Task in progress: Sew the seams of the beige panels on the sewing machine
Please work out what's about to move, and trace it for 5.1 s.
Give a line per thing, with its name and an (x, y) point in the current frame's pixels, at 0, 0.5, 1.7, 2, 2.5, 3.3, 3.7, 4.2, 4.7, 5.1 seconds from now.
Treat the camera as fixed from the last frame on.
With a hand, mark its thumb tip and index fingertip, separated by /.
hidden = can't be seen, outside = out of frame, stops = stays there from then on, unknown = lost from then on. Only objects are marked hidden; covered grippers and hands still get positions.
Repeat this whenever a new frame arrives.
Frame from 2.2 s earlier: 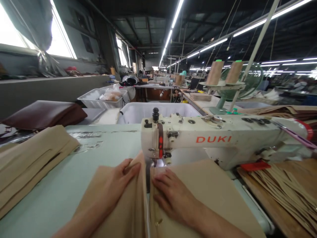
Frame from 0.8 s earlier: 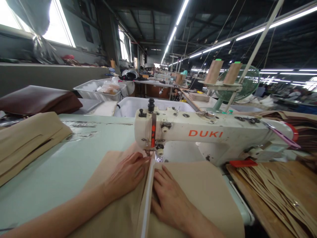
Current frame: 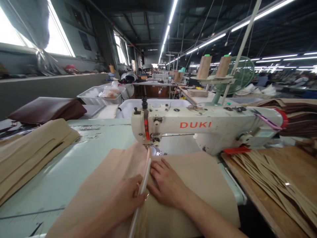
beige panel with zipper slit: (109, 188) hidden (114, 173) (121, 171) (114, 179) (109, 180) (114, 173) (119, 164) (119, 161) (116, 171)
beige panel with zipper: (191, 188) (193, 182) (188, 179) (192, 180) (186, 177) (182, 174) (184, 173) (185, 162) (182, 160) (185, 168)
right hand: (146, 186)/(146, 171) (148, 185)/(145, 170) (146, 185)/(144, 167) (148, 188)/(145, 173) (152, 185)/(144, 169) (153, 180)/(145, 170) (156, 170)/(144, 161) (156, 159)/(148, 151) stops

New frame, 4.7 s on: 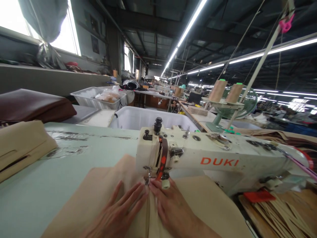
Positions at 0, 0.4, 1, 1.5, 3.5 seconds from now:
beige panel with zipper slit: (106, 202) (99, 221) outside outside outside
beige panel with zipper: (197, 208) (203, 224) outside outside outside
left hand: (143, 233)/(150, 195) (143, 232)/(151, 191) outside unknown

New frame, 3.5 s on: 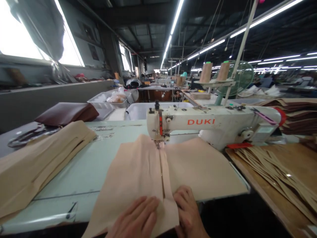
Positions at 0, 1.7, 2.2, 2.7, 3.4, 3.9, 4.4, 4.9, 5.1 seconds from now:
beige panel with zipper slit: (135, 185) (136, 167) (136, 155) (136, 154) (136, 158) (135, 150) (136, 147) stops
beige panel with zipper: (201, 171) (198, 164) (192, 156) (190, 153) (192, 153) (189, 147) (188, 143) stops
right hand: (175, 212)/(172, 218) (165, 180)/(160, 176) (161, 163)/(158, 161) (164, 153)/(160, 152) (163, 147)/(162, 147) (167, 154)/(157, 150) (166, 156)/(157, 153) (167, 154)/(158, 150) (168, 154)/(160, 152)

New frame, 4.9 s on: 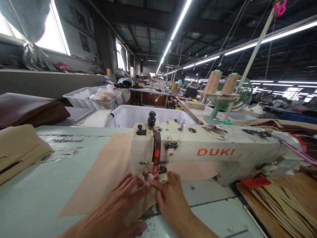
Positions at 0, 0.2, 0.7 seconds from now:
right hand: (159, 190)/(146, 184) (160, 190)/(148, 187) (161, 187)/(151, 188)

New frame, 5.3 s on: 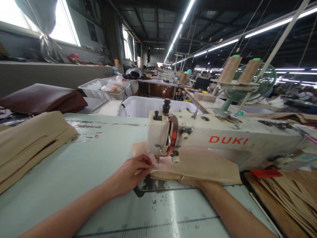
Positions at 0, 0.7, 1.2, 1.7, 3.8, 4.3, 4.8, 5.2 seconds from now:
beige panel with zipper slit: (183, 164) (185, 166) (181, 166) (177, 163) (179, 159) (180, 157) stops
left hand: (151, 168)/(154, 175) (150, 173)/(153, 178) (148, 197)/(156, 175) (153, 191)/(159, 169) (152, 171)/(158, 170) (155, 171)/(156, 174) (154, 170)/(160, 172) (156, 169)/(161, 170)

